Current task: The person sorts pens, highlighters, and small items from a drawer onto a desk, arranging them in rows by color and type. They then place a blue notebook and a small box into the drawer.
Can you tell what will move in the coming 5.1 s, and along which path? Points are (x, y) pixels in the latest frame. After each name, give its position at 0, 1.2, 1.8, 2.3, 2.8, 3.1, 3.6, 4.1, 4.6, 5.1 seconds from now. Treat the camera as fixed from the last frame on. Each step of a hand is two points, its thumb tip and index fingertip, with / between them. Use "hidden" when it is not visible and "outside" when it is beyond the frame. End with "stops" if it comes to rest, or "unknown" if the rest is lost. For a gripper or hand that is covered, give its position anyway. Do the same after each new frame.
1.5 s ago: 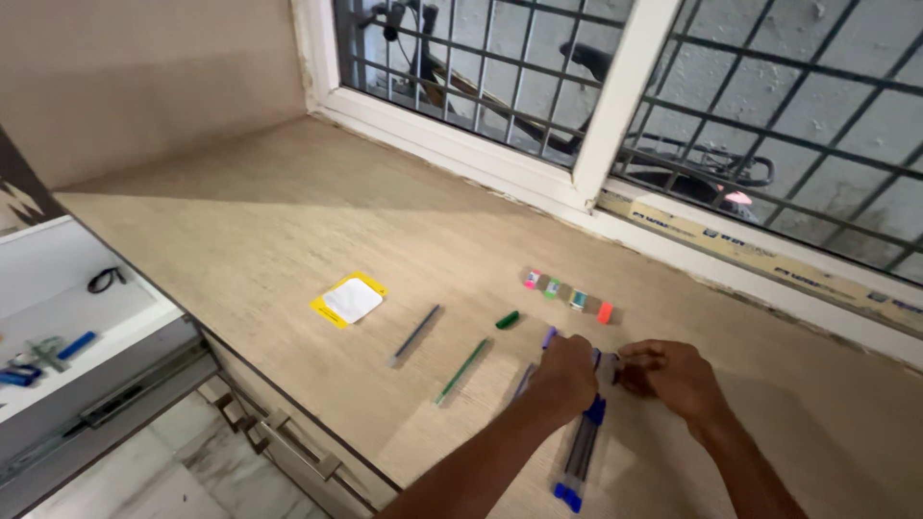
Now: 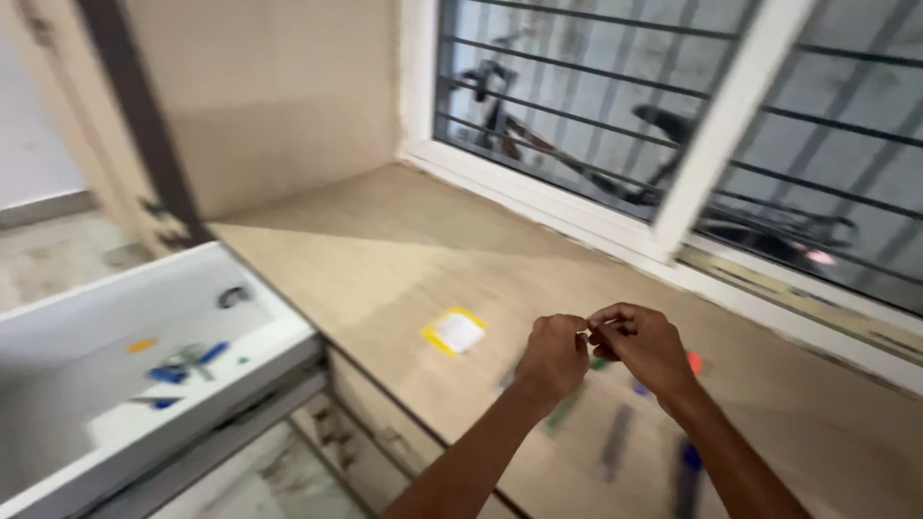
thin yellow pen: (144, 401) (144, 401) (144, 401) (149, 378) (108, 341) (111, 327) (127, 290) (350, 281) (620, 386) outside
left hand: (578, 340)/(586, 338) (135, 389)/(151, 372) (140, 392)/(146, 378) (141, 391)/(148, 384) (159, 357)/(145, 367) (143, 345)/(146, 352) (165, 315)/(163, 316) (362, 310)/(360, 310) (615, 413)/(606, 413) (737, 513)/(729, 507)
right hand: (598, 324)/(590, 324) (183, 374)/(181, 365) (199, 385)/(190, 374) (206, 387)/(201, 379) (164, 372)/(165, 362) (157, 361)/(160, 349) (154, 324)/(167, 312) (366, 333)/(373, 315) (637, 380)/(634, 366) (774, 501)/(773, 494)

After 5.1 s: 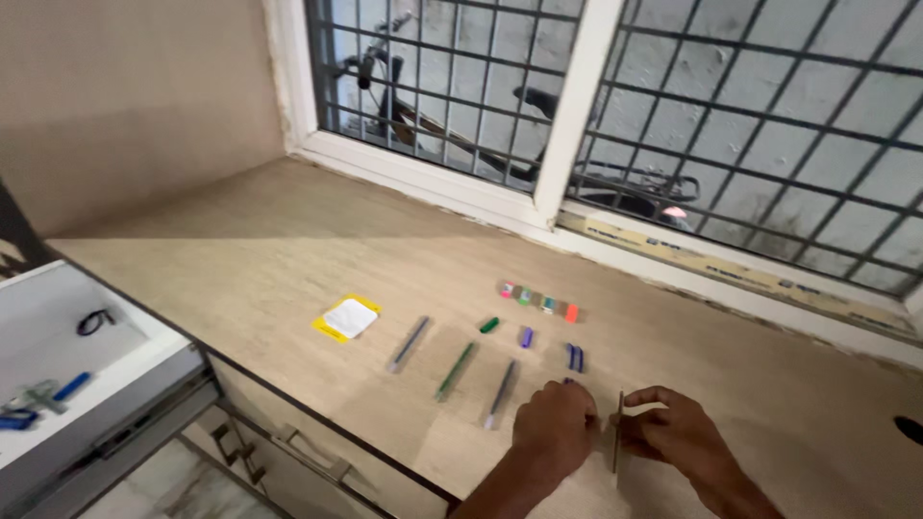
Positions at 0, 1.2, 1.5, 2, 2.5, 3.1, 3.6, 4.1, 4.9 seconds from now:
green pen: (48, 399) (48, 399) (48, 399) (48, 399) (48, 399) (48, 399) (61, 395) (4, 369) outside
left hand: (596, 428)/(592, 425) (597, 449)/(596, 433) (595, 440)/(594, 435) (488, 355)/(484, 351) (76, 340)/(75, 340) outside outside outside outside
right hand: (626, 412)/(628, 407) (621, 435)/(634, 421) (626, 430)/(634, 415) (483, 314)/(492, 310) (104, 323)/(119, 316) (33, 393)/(47, 376) (49, 413)/(58, 386) (1, 386)/(7, 369) outside

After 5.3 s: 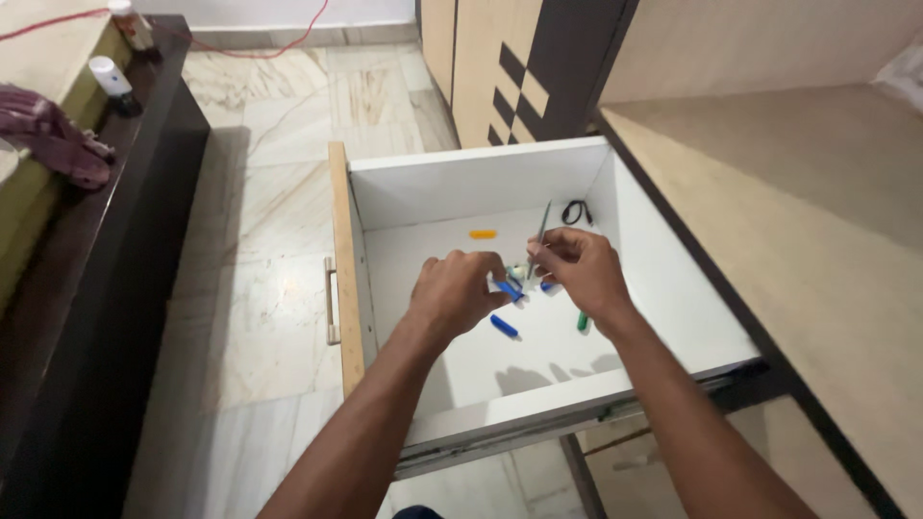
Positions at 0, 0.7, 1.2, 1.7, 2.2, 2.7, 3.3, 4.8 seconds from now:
green pen: (537, 245) outside hidden outside outside outside outside hidden
left hand: (504, 303)/(501, 287) outside outside outside outside outside outside (457, 328)/(457, 308)
right hand: (532, 248)/(532, 249) outside unknown

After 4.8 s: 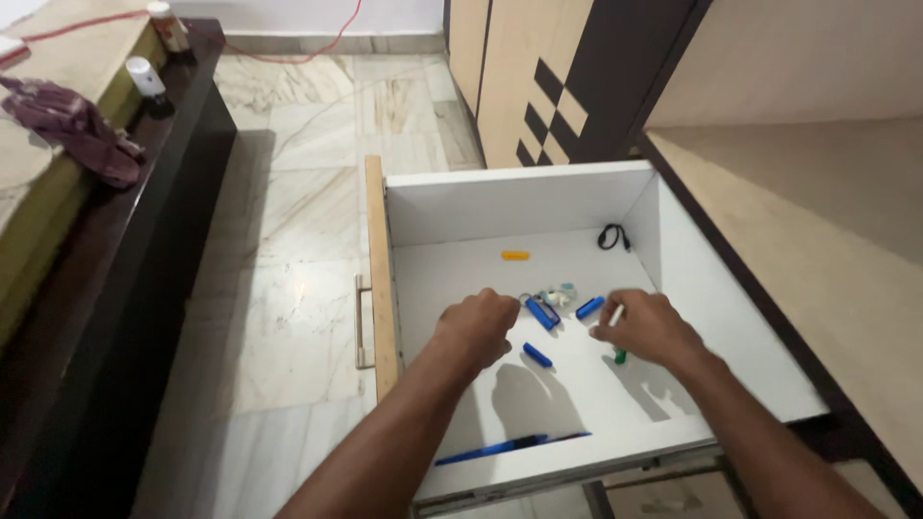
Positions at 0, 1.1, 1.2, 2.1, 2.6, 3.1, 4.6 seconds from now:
bright blue cap: (588, 307) (593, 297) (588, 297) outside outside outside hidden
left hand: (504, 348)/(504, 326) (497, 356)/(500, 339) (502, 362)/(500, 342) outside outside outside outside
right hand: (596, 335)/(611, 328) (583, 314)/(591, 303) (584, 308)/(593, 298) outside outside unknown

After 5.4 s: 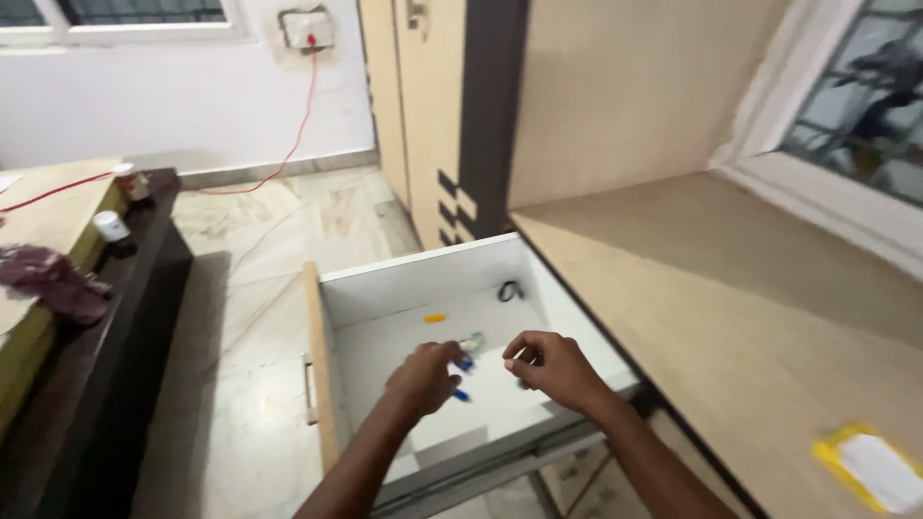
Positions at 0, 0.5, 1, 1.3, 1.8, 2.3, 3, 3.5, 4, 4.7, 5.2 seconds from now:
dark blue pen cap: (460, 395) (460, 395) (496, 357) (503, 355) (540, 346) (849, 471) outside outside outside stops
left hand: (457, 382)/(460, 364) (457, 390)/(465, 373) (491, 363)/(492, 366) (504, 354)/(510, 363) (530, 348)/(530, 352) (786, 454)/(781, 450) outside outside outside (786, 451)/(765, 415) (476, 343)/(463, 324)
right hand: (506, 363)/(508, 362) (501, 371)/(503, 367) (498, 368)/(501, 350) (503, 357)/(508, 346) (541, 346)/(537, 321) (834, 452)/(817, 426) outside outside outside (790, 382)/(791, 370) (503, 344)/(504, 338)

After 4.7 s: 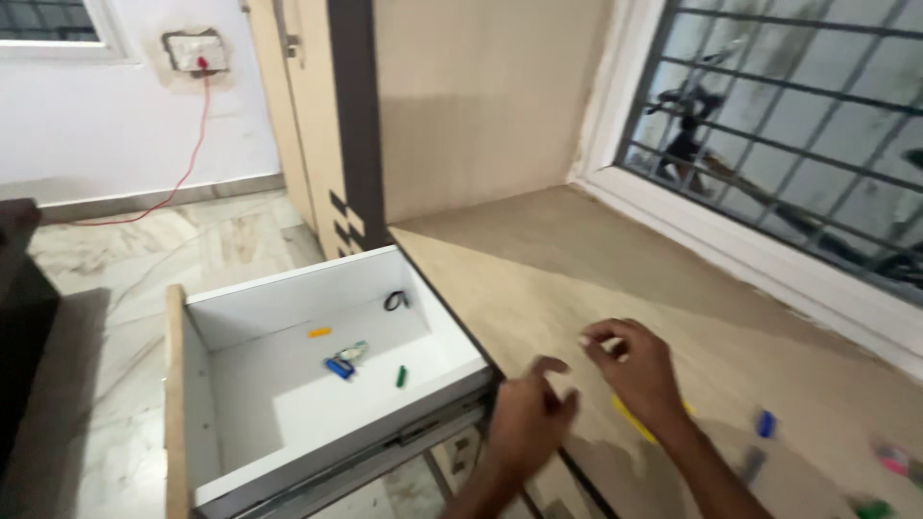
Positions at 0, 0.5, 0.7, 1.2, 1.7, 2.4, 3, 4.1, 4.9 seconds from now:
bright blue cap: (339, 369) (339, 369) (339, 369) (339, 352) (359, 326) (415, 324) outside outside outside
left hand: (575, 393)/(563, 369) (352, 344)/(341, 328) (352, 368)/(335, 330) (353, 371)/(328, 329) (358, 319)/(367, 332) (427, 330)/(429, 325) (716, 463)/(700, 447) (698, 492)/(680, 461) outside
right hand: (585, 342)/(588, 332) (373, 341)/(375, 336) (370, 356)/(368, 346) (370, 352)/(367, 346) (369, 341)/(368, 318) (426, 340)/(426, 312) (766, 506)/(762, 470) outside outside

